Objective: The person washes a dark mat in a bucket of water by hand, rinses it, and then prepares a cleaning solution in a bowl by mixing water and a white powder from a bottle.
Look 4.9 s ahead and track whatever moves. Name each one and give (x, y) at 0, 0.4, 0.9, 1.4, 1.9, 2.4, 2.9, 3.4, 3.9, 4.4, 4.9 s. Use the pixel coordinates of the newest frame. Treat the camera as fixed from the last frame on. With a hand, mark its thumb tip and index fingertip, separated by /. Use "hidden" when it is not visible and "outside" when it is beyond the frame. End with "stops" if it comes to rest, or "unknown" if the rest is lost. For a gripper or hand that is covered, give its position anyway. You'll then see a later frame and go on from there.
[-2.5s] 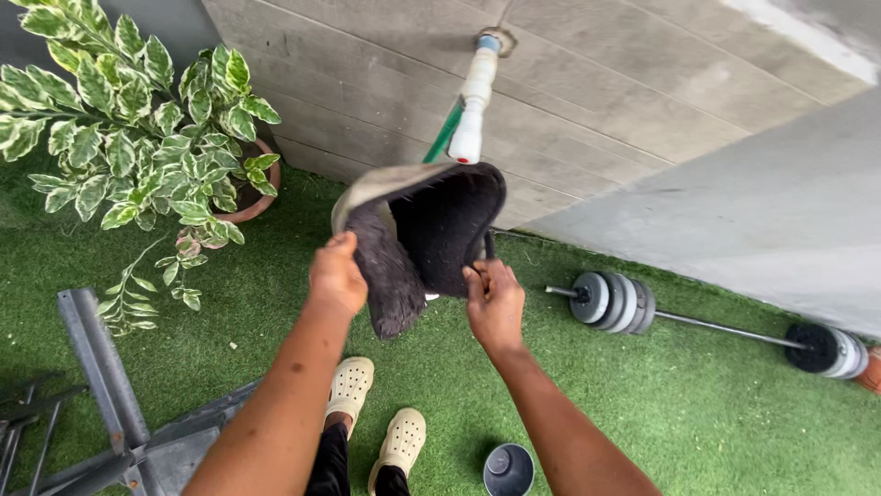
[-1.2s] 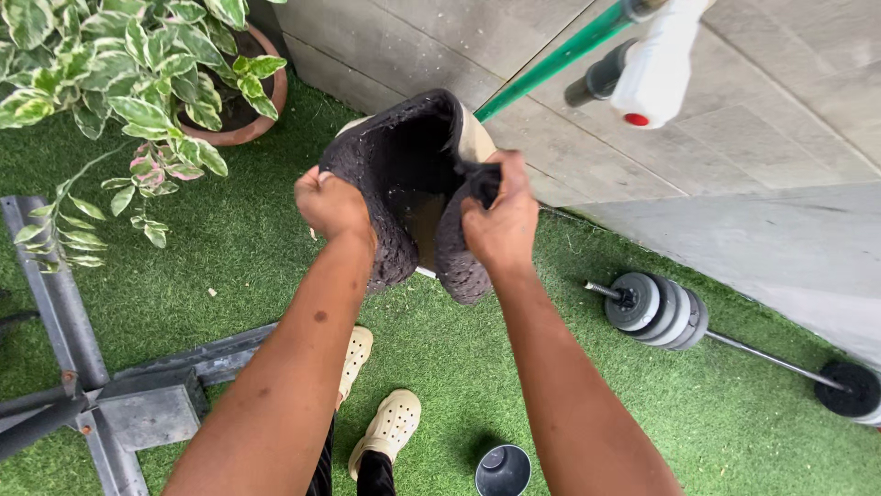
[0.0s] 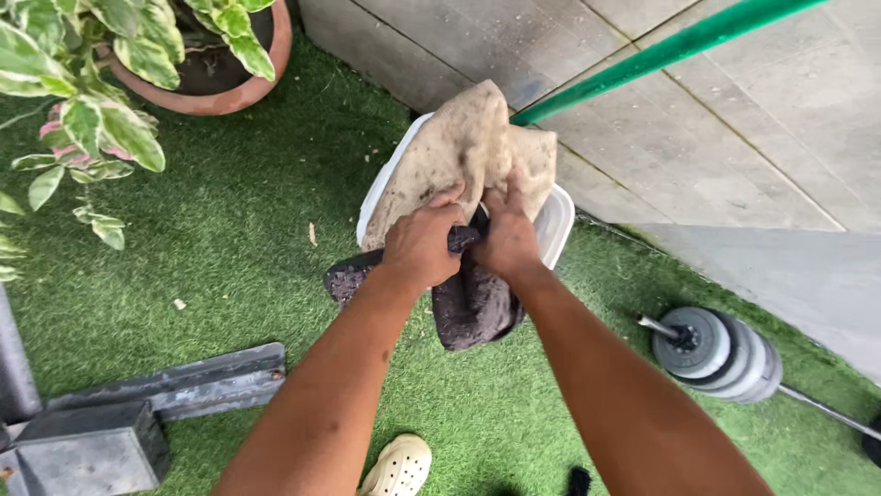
dark mat with beige backing: (454, 220) (453, 224) (460, 214) (473, 220) (468, 221) (461, 225) (486, 231) (463, 222) (468, 240) (463, 244) (505, 234)
left hand: (452, 255)/(461, 221) (439, 239)/(448, 199) (442, 234)/(439, 223) (437, 227)/(438, 210) (434, 240)/(439, 228) (393, 173)/(380, 167) (463, 199)/(438, 172) (452, 237)/(477, 209) (443, 234)/(438, 236) (429, 221)/(438, 192) (380, 179)/(362, 180)
right hand: (470, 246)/(481, 177) (459, 264)/(475, 199) (477, 273)/(462, 246) (468, 253)/(467, 243) (471, 253)/(465, 244) (540, 265)/(525, 224) (542, 252)/(616, 191) (487, 256)/(476, 211) (455, 253)/(476, 230) (504, 265)/(494, 220) (609, 219)/(640, 192)

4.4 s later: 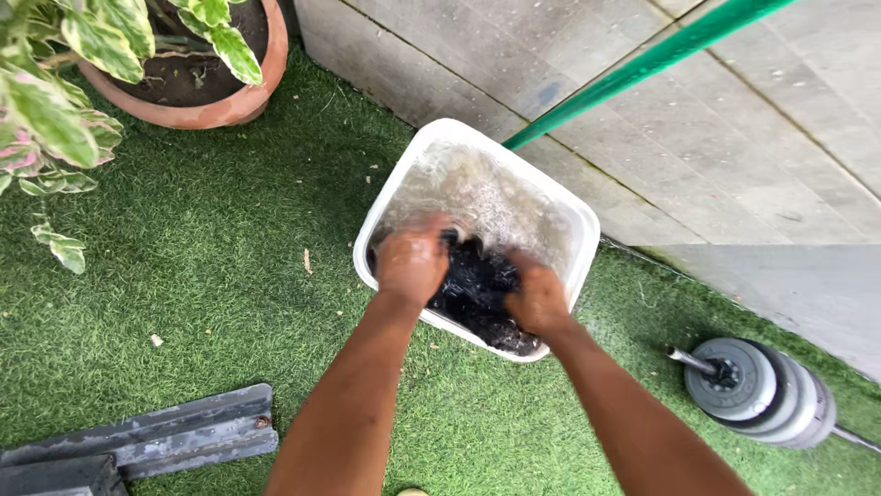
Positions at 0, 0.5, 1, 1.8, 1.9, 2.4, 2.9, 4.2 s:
dark mat with beige backing: (472, 269) (521, 257) (472, 251) (475, 262) (476, 254) (490, 248) (565, 252) (476, 255)
left hand: (434, 243)/(443, 211) (378, 198)/(358, 198) (448, 222)/(451, 204) (440, 225)/(440, 226) (444, 240)/(445, 232) (469, 273)/(468, 191) (520, 214)/(537, 163) (434, 228)/(430, 221)
right hand: (519, 293)/(507, 242) (643, 237)/(678, 205) (485, 265)/(516, 181) (498, 217)/(497, 228) (494, 212)/(495, 200) (505, 322)/(533, 285) (627, 274)/(684, 219) (488, 284)/(504, 298)

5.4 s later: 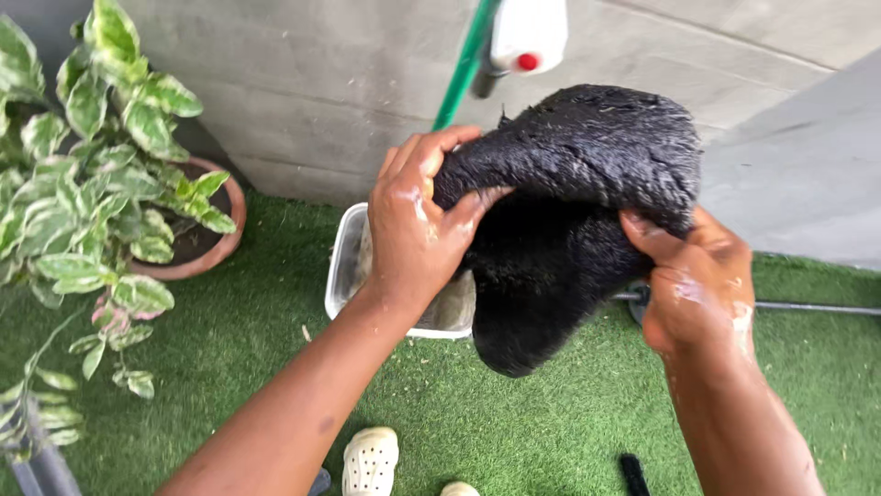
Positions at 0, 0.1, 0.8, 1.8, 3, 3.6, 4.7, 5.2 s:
dark mat with beige backing: (571, 214) (610, 236) (630, 384) (546, 355) (527, 336) (516, 335) outside outside
left hand: (500, 191)/(474, 136) (522, 222)/(507, 165) (638, 390)/(644, 341) (565, 409)/(585, 397) (556, 441)/(576, 438) (549, 451)/(571, 455) (586, 363)/(571, 358) outside
right hand: (626, 217)/(630, 193) (674, 240)/(688, 207) (741, 423)/(752, 407) outside (581, 468)/(599, 427) (576, 443)/(569, 421) outside outside

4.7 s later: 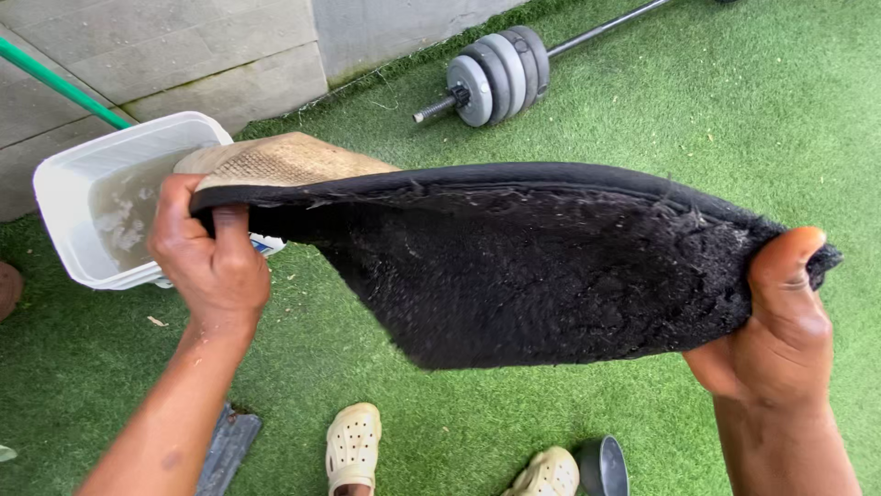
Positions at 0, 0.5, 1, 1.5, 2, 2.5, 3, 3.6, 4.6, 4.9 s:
dark mat with beige backing: (516, 262) (775, 304) outside (739, 328) (703, 315) (710, 312) (685, 292) (667, 284) (696, 286) (709, 288)
black scrub brush: (551, 266) (551, 266) (551, 266) (551, 266) (551, 266) (551, 266) (551, 266) (571, 241) (723, 215) (796, 297)
small black jar with silvery top: (593, 268) (593, 268) (593, 268) (593, 268) (593, 268) (593, 268) (593, 268) (594, 236) (730, 220) (788, 295)
left hand: (228, 185)/(220, 190) (470, 258)/(455, 270) (578, 364)/(568, 373) (645, 306)/(625, 293) (623, 324)/(627, 304) (636, 332)/(638, 320) (630, 334)/(623, 334) (615, 329)/(607, 332) (581, 284)/(576, 287) (579, 256)/(564, 254)
right hand: (807, 223)/(674, 219) outside/(830, 253) outside/(864, 343) (842, 297)/(859, 332) (738, 295)/(771, 314) (679, 285)/(704, 260) (593, 301)/(602, 270) (555, 283)/(561, 261) (634, 260)/(644, 237) (712, 332)/(734, 323)

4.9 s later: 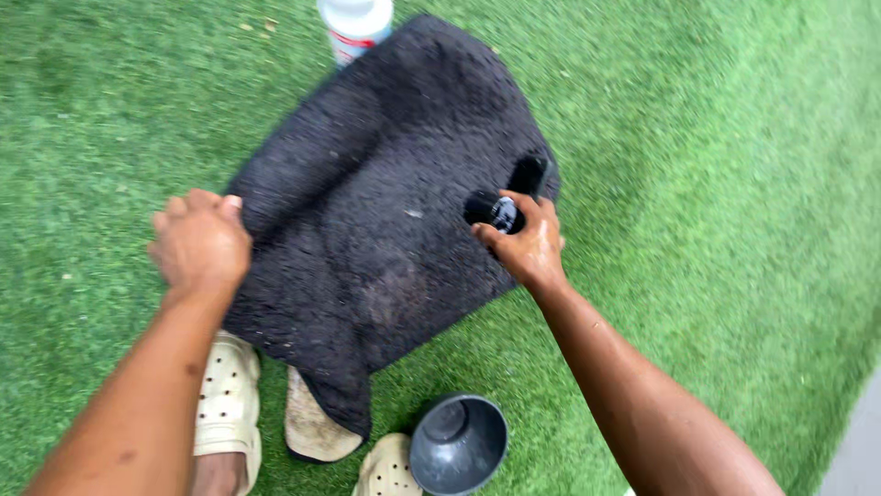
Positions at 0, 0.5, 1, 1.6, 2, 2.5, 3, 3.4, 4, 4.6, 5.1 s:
dark mat with beige backing: (385, 220) (422, 202) (402, 182) (374, 131) (381, 143) (392, 180) (314, 257) (293, 252) stops
dark grey plastic bowl: (458, 444) (458, 444) (458, 444) (458, 444) (458, 444) (458, 444) (458, 444) (458, 444) (473, 374) (441, 354) (441, 354)
black scrub brush: (524, 182) (599, 323) (559, 302) stops
small black jar with silvery top: (493, 211) (573, 325) (527, 290) stops
left hand: (233, 202)/(212, 206) (245, 172)/(227, 175) (251, 179)/(232, 181) (242, 277)/(257, 245) (249, 256)/(243, 230) (254, 252)/(217, 200) (155, 241)/(131, 174) outside (114, 302)/(83, 239) (387, 178)/(363, 90) (547, 151)/(501, 125)
right hand: (476, 231)/(503, 195) (541, 337)/(575, 324) (471, 237)/(522, 206) (405, 313)/(438, 303) (390, 344)/(420, 330) (377, 363)/(394, 358) (432, 387)/(434, 380) (296, 470)/(306, 445) (421, 374)/(430, 358) (508, 268)/(513, 246) (641, 178)/(637, 166)

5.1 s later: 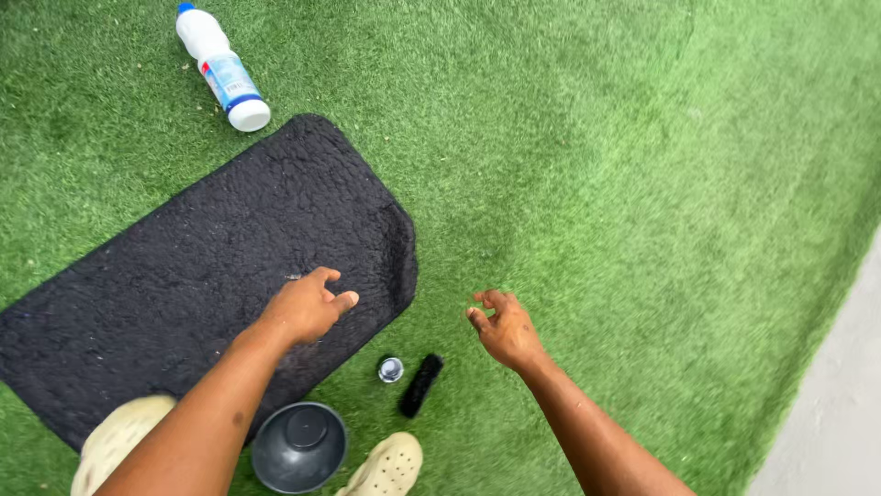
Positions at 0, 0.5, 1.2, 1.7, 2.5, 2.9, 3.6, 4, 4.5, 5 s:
dark mat with beige backing: (220, 282) (220, 282) (356, 296) (370, 309) (239, 334) stops
dark grey plastic bowl: (299, 446) (299, 446) (299, 446) (299, 446) (299, 446) (299, 446) (299, 446) (299, 446) outside outside
white bleach bottle with blue cap: (222, 68) (222, 68) (314, 148) (335, 153) (397, 200) (408, 193) (437, 194) (356, 325) (356, 325) hidden
left hand: (355, 297)/(335, 272) (358, 215)/(330, 202) (353, 186)/(305, 181) (374, 196)/(355, 194) (419, 240)/(377, 225) (417, 267)/(376, 237) (390, 397)/(355, 402) outside outside outside
right hand: (470, 310)/(480, 296) (458, 248)/(466, 237) (455, 259)/(472, 248) (461, 271)/(463, 253) (465, 259)/(469, 255) (425, 191)/(415, 157) (464, 192)/(455, 125) (361, 340)/(326, 282) (322, 467)/(330, 440) outside

